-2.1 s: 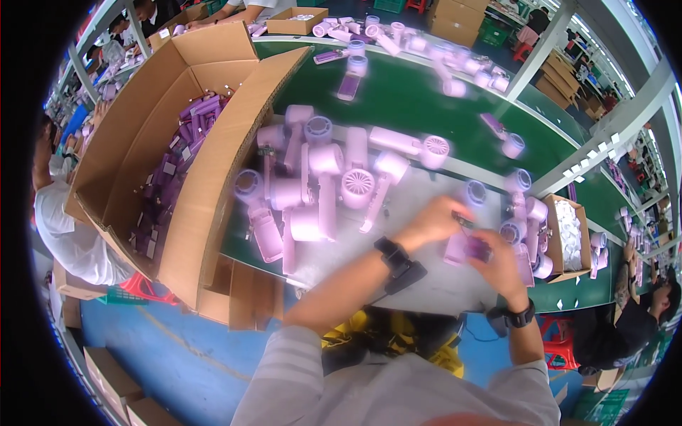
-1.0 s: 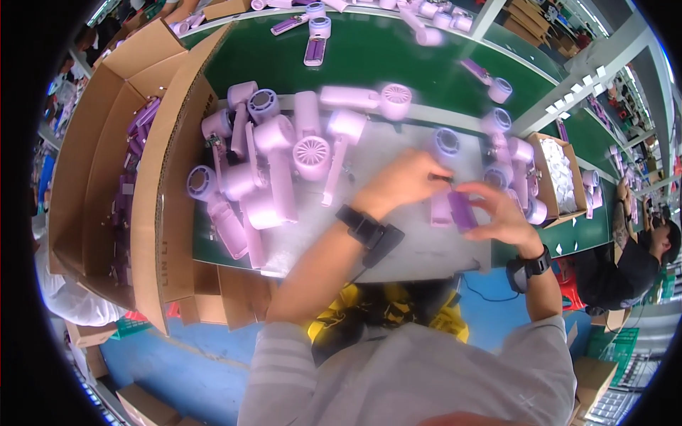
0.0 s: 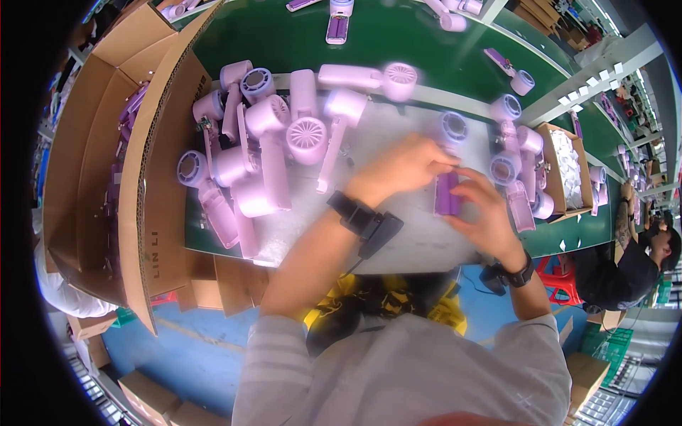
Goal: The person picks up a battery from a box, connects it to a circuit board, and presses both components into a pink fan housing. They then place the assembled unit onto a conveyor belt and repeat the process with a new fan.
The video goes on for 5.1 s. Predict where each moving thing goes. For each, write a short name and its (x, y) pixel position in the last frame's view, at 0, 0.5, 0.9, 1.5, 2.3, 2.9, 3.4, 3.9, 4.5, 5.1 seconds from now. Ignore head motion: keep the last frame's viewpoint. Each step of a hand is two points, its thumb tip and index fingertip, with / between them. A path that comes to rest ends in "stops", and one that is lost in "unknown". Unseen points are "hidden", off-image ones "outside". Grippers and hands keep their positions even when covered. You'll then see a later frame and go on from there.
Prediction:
pink fan housing with blue-rimmed head: (450, 160) (450, 160) (446, 162) (447, 161) (484, 52) stops
purple battery pack with circuit board: (449, 193) (449, 192) (445, 195) (443, 198) (486, 64) stops
pink handheld fan: (448, 16) (448, 16) (448, 16) (448, 16) (448, 16) (448, 16) (497, 33) (524, 18) hidden hidden
pink fan housing with round grille: (370, 79) (370, 79) (370, 79) (370, 79) (370, 79) (370, 79) (370, 79) (370, 79) (370, 79) (377, 95)
left hand: (448, 168)/(457, 159) (447, 168)/(457, 161) (446, 176)/(456, 161) (444, 193)/(455, 164) (434, 160)/(442, 127) (445, 174)/(451, 151) (446, 178)/(452, 165) (446, 183)/(450, 170) (464, 177)/(463, 164) (472, 183)/(453, 186)
right hand: (451, 219)/(456, 194) (449, 217)/(460, 184) (447, 219)/(456, 177) (448, 197)/(450, 166) (448, 142)/(443, 104) (505, 346)/(458, 305) (499, 51)/(506, 37) (516, 27)/(528, 36) outside/(481, 0) (396, 110)/(379, 76)

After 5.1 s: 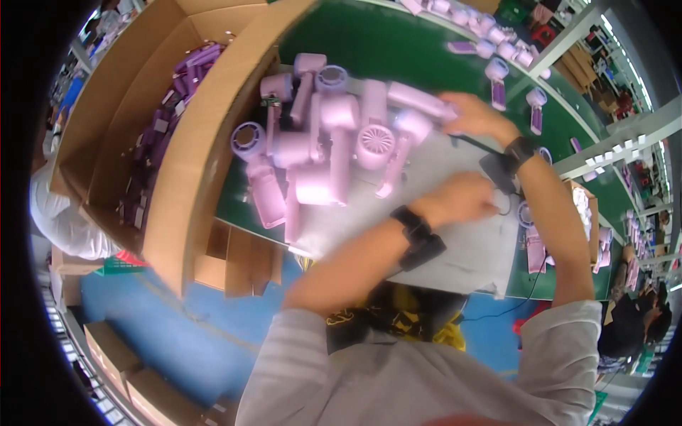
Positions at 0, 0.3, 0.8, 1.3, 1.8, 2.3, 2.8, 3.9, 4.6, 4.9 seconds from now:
pink fan housing with round grille: (437, 108) (507, 65) (491, 183) (503, 181) (501, 179) (498, 184) (487, 185) (492, 187) (487, 180) (483, 183)
bunch of purple battery packs: hidden hidden hidden hidden hidden hidden hidden hidden (185, 53) outside
purple battery pack with white label: hidden hidden hidden hidden hidden hidden hidden hidden (236, 85) (321, 64)
left hand: (495, 208)/(478, 208) (498, 185)/(483, 186) (513, 183)/(506, 169) (506, 178)/(508, 168) (507, 179)/(510, 167) (506, 175)/(509, 168) (501, 171)/(505, 164) (505, 174)/(509, 166) (502, 177)/(502, 172) (493, 179)/(492, 174)
right hand: (445, 129)/(438, 96) (532, 78)/(541, 38) (501, 143)/(516, 150) (203, 125)/(213, 95) (249, 159)/(205, 142) (230, 144)/(228, 139) (213, 158)/(215, 153) (226, 166)/(214, 164) (160, 41)/(152, 21) unknown

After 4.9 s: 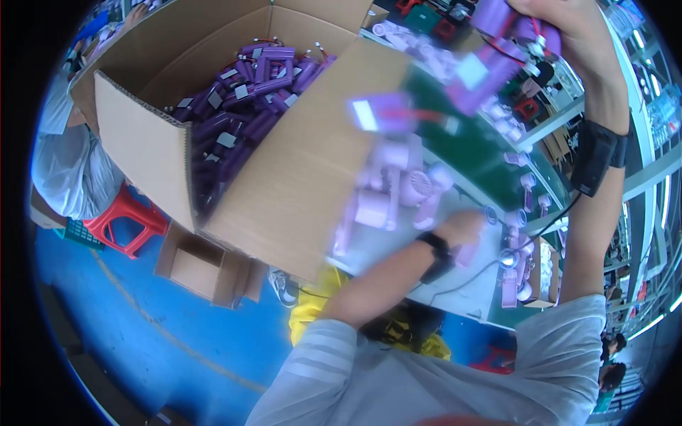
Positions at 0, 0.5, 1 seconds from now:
pink fan housing with round grille: (474, 240) (458, 237) (456, 248)
bunch of purple battery packs: (503, 48) (473, 171) (442, 192)
purple battery pack with white label: (384, 113) (394, 327) hidden
left hand: (476, 236)/(475, 232) (459, 234)/(456, 231) (460, 241)/(457, 233)
right hand: outside (464, 164)/(471, 150) (436, 184)/(437, 177)

